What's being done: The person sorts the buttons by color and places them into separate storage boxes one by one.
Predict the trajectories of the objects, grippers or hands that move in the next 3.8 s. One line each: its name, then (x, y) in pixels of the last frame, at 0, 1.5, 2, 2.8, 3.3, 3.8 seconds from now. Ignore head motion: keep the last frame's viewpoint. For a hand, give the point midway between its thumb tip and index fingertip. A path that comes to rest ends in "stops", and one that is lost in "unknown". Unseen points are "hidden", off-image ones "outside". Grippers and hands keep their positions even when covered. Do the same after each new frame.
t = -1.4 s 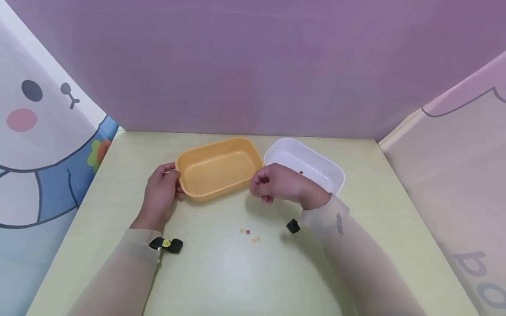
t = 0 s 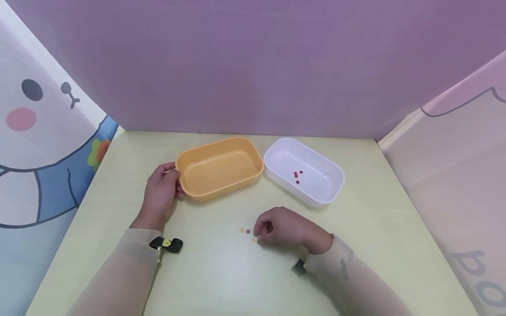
small yellow button: hidden hidden (256, 238) (260, 214) (259, 188) (256, 169)
right hand: (258, 239) (258, 241) (258, 238) (260, 212) (258, 189) (255, 169)

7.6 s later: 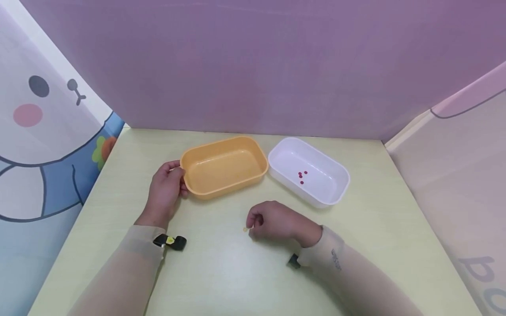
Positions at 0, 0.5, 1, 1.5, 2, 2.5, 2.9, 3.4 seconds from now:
small red button: hidden hidden hidden hidden (251, 232) (251, 231) (253, 232) (264, 219)
right hand: (250, 231) (250, 233) (249, 232) (250, 233) (251, 231) (252, 230) (254, 228) (263, 215)

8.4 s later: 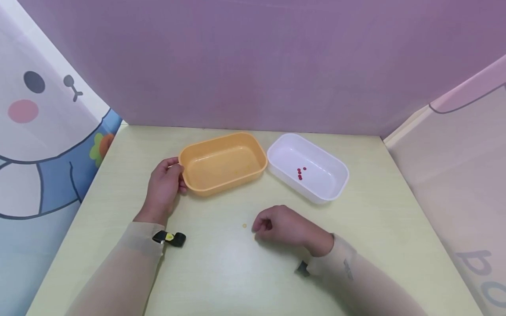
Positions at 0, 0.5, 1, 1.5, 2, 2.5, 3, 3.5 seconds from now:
small yellow button: (256, 235) (256, 235) (256, 235) (256, 236) (256, 236) (256, 236) (259, 218) (263, 186)
right hand: (255, 235) (254, 239) (256, 236) (256, 235) (256, 233) (256, 233) (260, 215) (262, 184)

